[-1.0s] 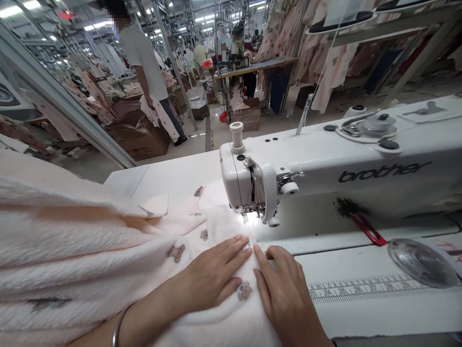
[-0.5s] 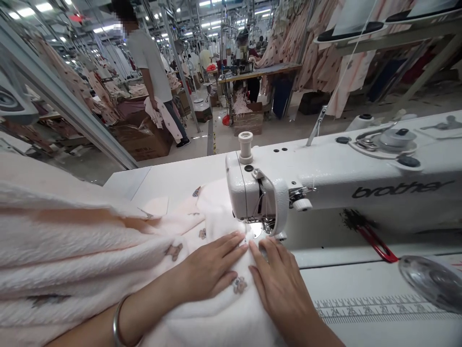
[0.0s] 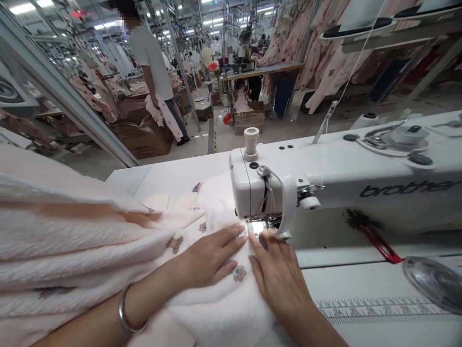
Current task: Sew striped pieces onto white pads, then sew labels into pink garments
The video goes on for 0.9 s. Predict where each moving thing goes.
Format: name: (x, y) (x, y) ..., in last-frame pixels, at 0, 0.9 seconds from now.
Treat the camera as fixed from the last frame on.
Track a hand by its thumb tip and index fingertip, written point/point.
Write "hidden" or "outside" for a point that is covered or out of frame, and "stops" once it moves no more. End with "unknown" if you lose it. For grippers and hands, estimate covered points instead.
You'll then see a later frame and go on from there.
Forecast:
left hand: (236, 263)/(248, 239) (235, 249)/(247, 230)

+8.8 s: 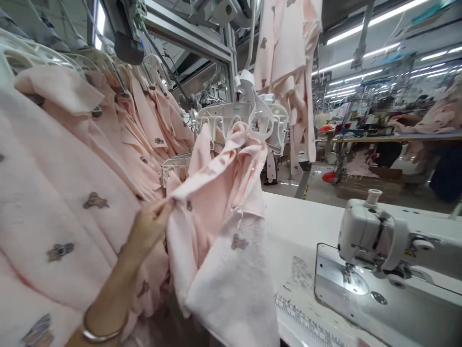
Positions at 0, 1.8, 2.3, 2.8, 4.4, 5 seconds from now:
pink fleece garment with bear print: (224, 231) (346, 211) (242, 219) (237, 208) (267, 207) (267, 207)
small white label: hidden hidden hidden hidden (354, 265) (347, 283)
left hand: (180, 206)/(184, 209) (318, 102)/(329, 77) (304, 257)/(302, 260) (319, 252)/(320, 253) (349, 267)/(343, 270) (345, 280)/(341, 280)

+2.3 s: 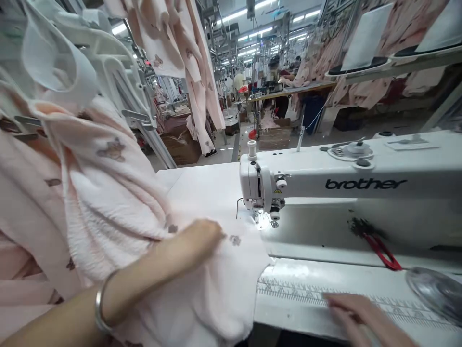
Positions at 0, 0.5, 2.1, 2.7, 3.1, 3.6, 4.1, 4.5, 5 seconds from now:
pink fleece garment with bear print: (144, 227) (145, 211) (154, 206) (154, 206) (154, 206) (154, 206) (164, 213) (170, 215) (174, 216)
small white label: hidden hidden (243, 230) (243, 247) (248, 250) (252, 251) (248, 217) (258, 235) (257, 238)
left hand: (216, 235)/(215, 239) (234, 217)/(236, 216) (239, 235)/(236, 240) (240, 246)/(239, 246) (250, 245)/(246, 250) (252, 245)/(246, 251) (246, 224)/(247, 229) (258, 230)/(254, 235) (256, 235)/(254, 240)

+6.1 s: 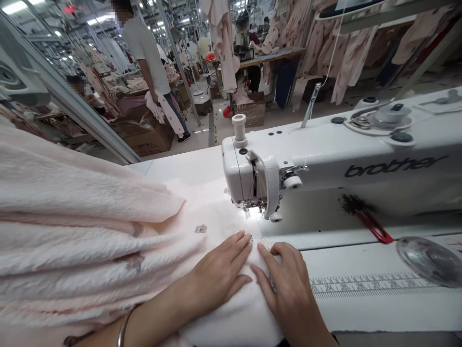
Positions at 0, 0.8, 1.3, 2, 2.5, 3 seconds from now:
pink fleece garment with bear print: (126, 251) (130, 245) (130, 238) (132, 239) stops
small white label: (253, 241) (252, 239) (246, 227) (245, 224) (242, 218) (242, 216)
left hand: (250, 275)/(254, 247) (245, 278)/(257, 248) (239, 264)/(249, 235) (238, 261)/(246, 233) (237, 252)/(244, 227) (238, 247)/(245, 224)
right hand: (259, 265)/(259, 248) (260, 263)/(260, 243) (255, 242)/(252, 230) (263, 248)/(252, 228) (266, 238)/(251, 222) (271, 238)/(251, 222)

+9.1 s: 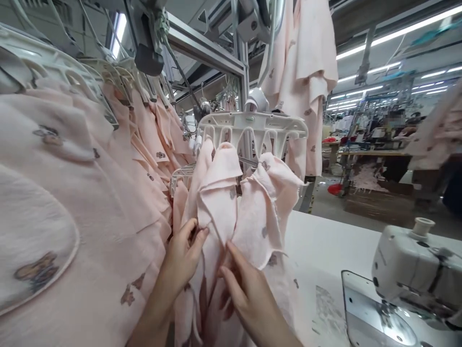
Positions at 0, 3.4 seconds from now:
pink fleece garment with bear print: (238, 231) (256, 223)
left hand: (209, 228)/(205, 236) (351, 281)/(350, 289)
right hand: (223, 268)/(218, 248) outside

